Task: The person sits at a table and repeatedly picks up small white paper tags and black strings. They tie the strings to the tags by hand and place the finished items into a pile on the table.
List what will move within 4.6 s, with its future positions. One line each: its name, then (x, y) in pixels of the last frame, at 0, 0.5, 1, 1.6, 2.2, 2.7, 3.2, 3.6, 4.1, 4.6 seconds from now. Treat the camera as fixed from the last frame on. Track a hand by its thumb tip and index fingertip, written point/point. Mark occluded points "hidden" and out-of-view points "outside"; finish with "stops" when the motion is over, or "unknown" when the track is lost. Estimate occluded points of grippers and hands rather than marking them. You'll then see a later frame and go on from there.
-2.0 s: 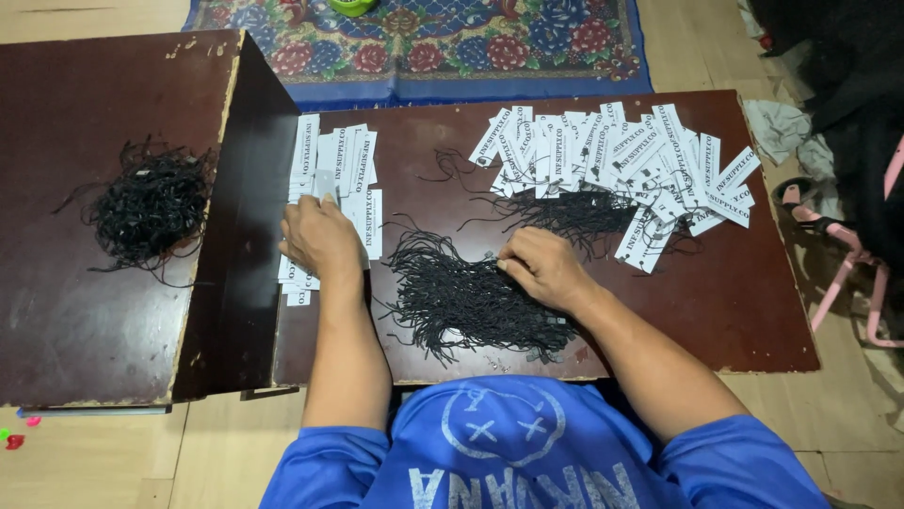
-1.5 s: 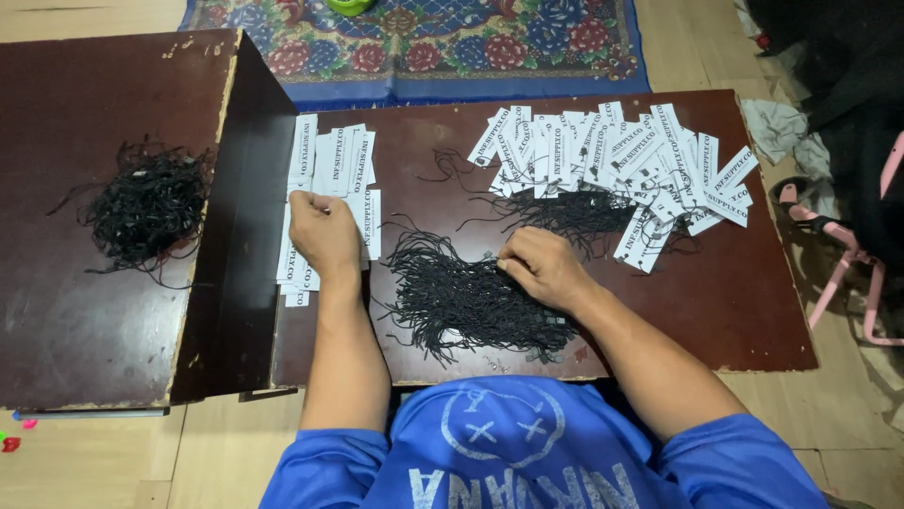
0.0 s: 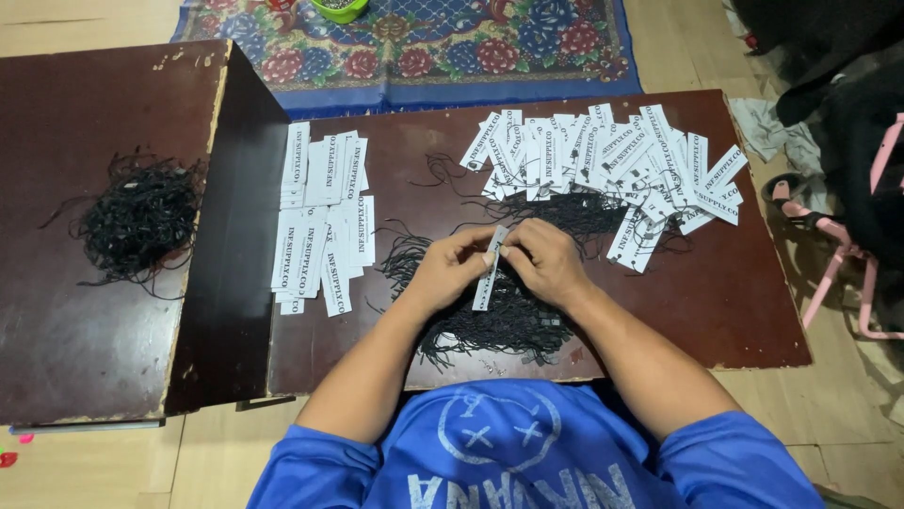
white printed paper tag: (489, 270) (508, 255) (497, 258) (497, 256) (496, 259) (496, 261) (496, 259) (496, 262) stops
left hand: (494, 255)/(502, 227) (506, 226)/(521, 212) (508, 240)/(513, 220) (506, 239)/(513, 222) (506, 246)/(514, 225) (508, 247)/(516, 227) stops
right hand: (502, 246)/(506, 249) (514, 232)/(516, 238) (512, 234)/(514, 240) (519, 229)/(523, 232) (519, 232)/(520, 236) (519, 235)/(522, 237) (518, 237)/(521, 240) (521, 230)/(524, 239) (517, 236)/(518, 240) (515, 238)/(518, 239)

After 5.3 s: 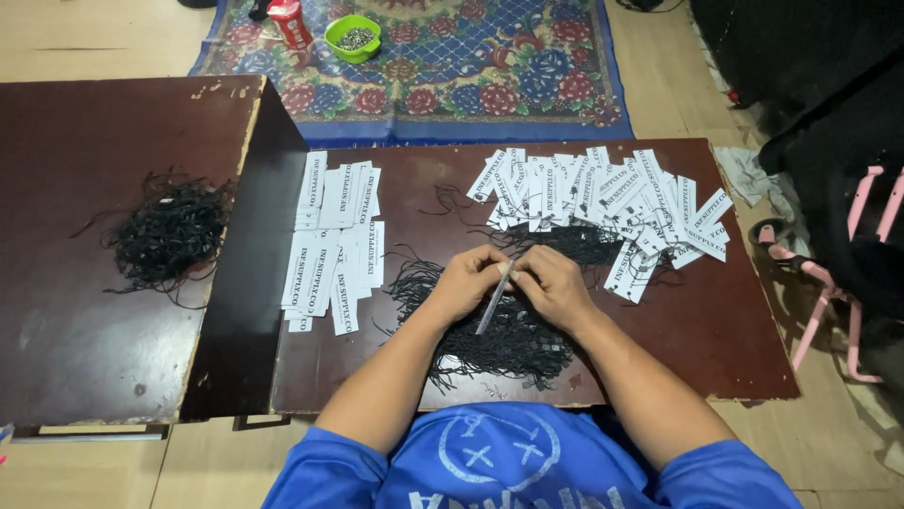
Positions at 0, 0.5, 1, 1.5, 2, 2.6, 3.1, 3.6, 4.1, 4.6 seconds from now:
white printed paper tag: (494, 298) (494, 299) (500, 303) (498, 308) (497, 304) (503, 303) (496, 276) (537, 218) (526, 220) (534, 217)
left hand: (508, 266)/(515, 263) (509, 266)/(511, 269) (508, 267)/(509, 270) (507, 267)/(508, 274) (506, 268)/(506, 273) (500, 260)/(502, 268) (483, 246)/(483, 251) (513, 279)/(512, 273) (476, 245)/(473, 254) (499, 257)/(489, 245)
right hand: (513, 270)/(516, 275) (513, 271)/(517, 275) (516, 271)/(518, 274) (512, 273)/(515, 276) (512, 272)/(511, 271) (518, 271)/(512, 266) (526, 269)/(523, 259) (545, 244)/(543, 246) stops

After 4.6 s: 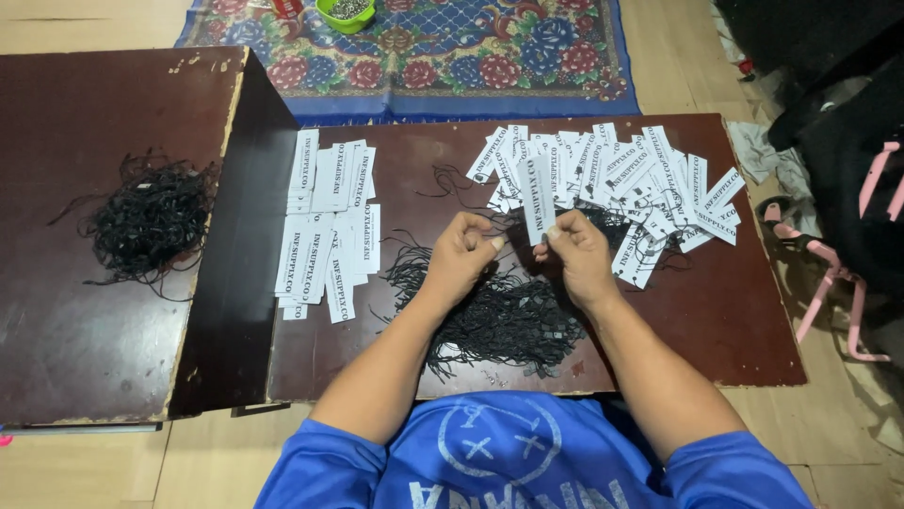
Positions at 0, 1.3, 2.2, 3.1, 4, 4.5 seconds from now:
white printed paper tag: (537, 199) (596, 163) (590, 169) hidden hidden hidden
thin black string: (518, 243) (553, 230) hidden hidden hidden hidden
thin black string: hidden hidden hidden (516, 260) (527, 218) (532, 223)
left hand: (500, 243)/(489, 231) (487, 234)/(483, 240) (477, 261)/(472, 252) (517, 260)/(510, 259) (473, 225)/(483, 225) (476, 226)/(474, 225)
right hand: (550, 229)/(547, 230) (597, 206)/(611, 193) (607, 201)/(616, 193) (511, 272)/(504, 253) (591, 211)/(575, 210) (588, 220)/(584, 193)

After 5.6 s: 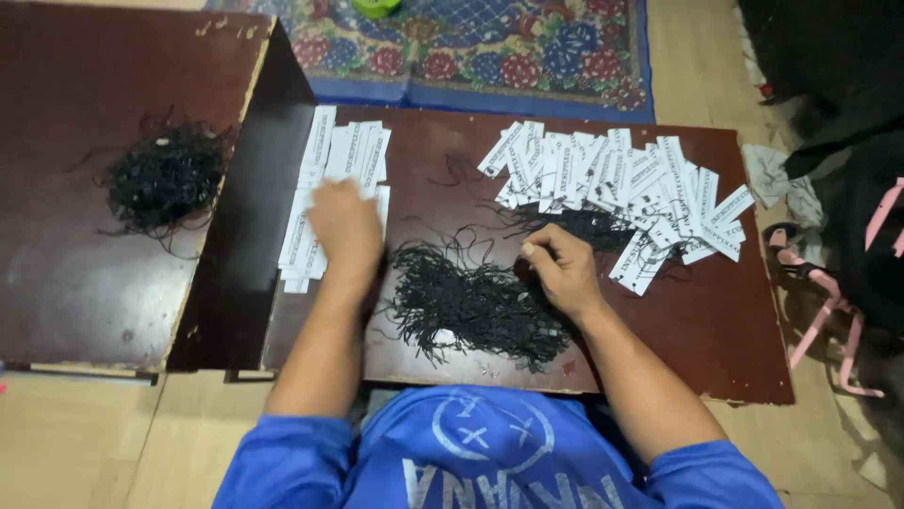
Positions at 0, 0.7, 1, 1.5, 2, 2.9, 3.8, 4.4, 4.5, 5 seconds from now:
white printed paper tag: hidden hidden hidden (338, 182) (494, 256) (506, 279) stops
left hand: (372, 203)/(353, 196) (332, 232)/(311, 227) (323, 224)/(306, 223) (331, 194)/(331, 204) (488, 247)/(499, 224) (513, 260)/(519, 243) (521, 264)/(529, 248) (514, 261)/(523, 232) (508, 259)/(517, 231) (508, 254)/(513, 252)

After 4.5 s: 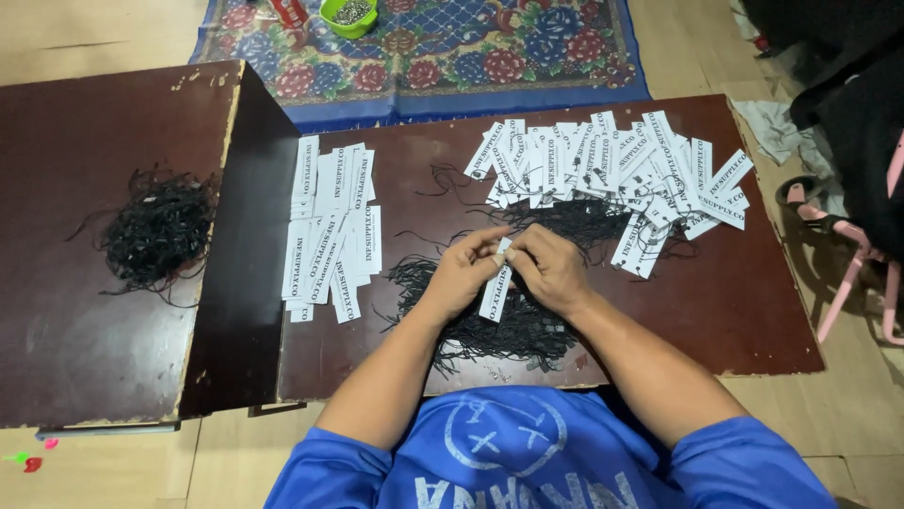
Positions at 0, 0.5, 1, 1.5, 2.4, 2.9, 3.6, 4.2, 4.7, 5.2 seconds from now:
white printed paper tag: (497, 281) (496, 279) (494, 285) (494, 271) (502, 279) (485, 291) (494, 237) (537, 194) (620, 149) (618, 160)
thin black string: hidden hidden hidden hidden hidden hidden (490, 254) (492, 231) (589, 227) hidden
left hand: (501, 259)/(507, 229) (502, 253)/(507, 250) (499, 254)/(500, 261) (499, 256)/(498, 228) (507, 255)/(512, 237) (497, 250)/(500, 258) (460, 228)/(461, 232) (436, 217)/(439, 220) (484, 249)/(490, 238) (461, 230)/(467, 224)
right hand: (509, 248)/(510, 256) (510, 248)/(510, 258) (505, 258)/(506, 262) (515, 243)/(514, 250) (515, 245)/(516, 249) (505, 259)/(506, 262) (520, 246)/(525, 253) (546, 224)/(544, 232) (617, 191)/(622, 179) (644, 182)/(649, 174)

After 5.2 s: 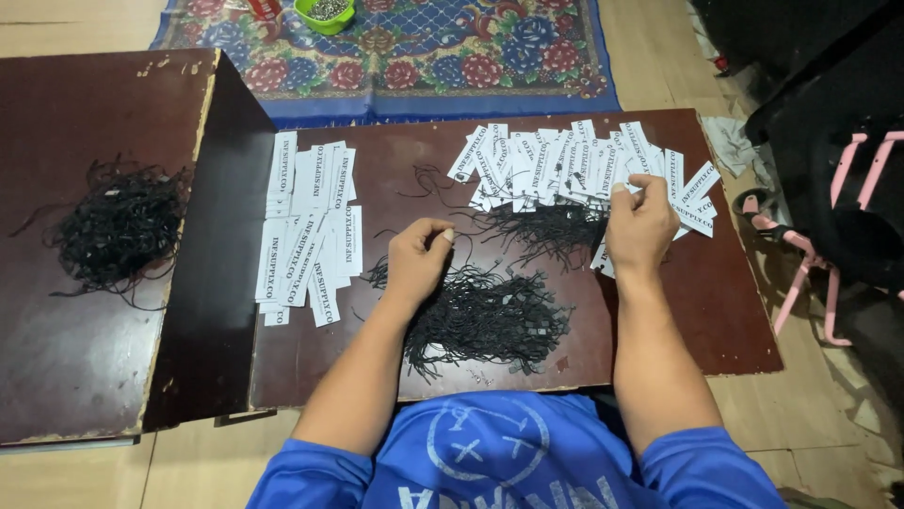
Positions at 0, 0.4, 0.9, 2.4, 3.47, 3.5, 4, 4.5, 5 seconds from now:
thin black string: hidden hidden (481, 255) (472, 223) (488, 265) stops
left hand: (447, 233)/(453, 227) (466, 252)/(470, 245) (483, 261)/(472, 261) (414, 214)/(420, 217) (487, 261)/(486, 259) (489, 265)/(488, 263) (482, 262)/(483, 263) stops
right hand: (625, 190)/(630, 182) (499, 255)/(496, 250) (490, 259)/(486, 250) (534, 230)/(532, 230) (495, 262)/(495, 263) (495, 262)/(494, 263) (494, 259)/(496, 263) (486, 268)/(483, 260) (490, 265)/(488, 264)

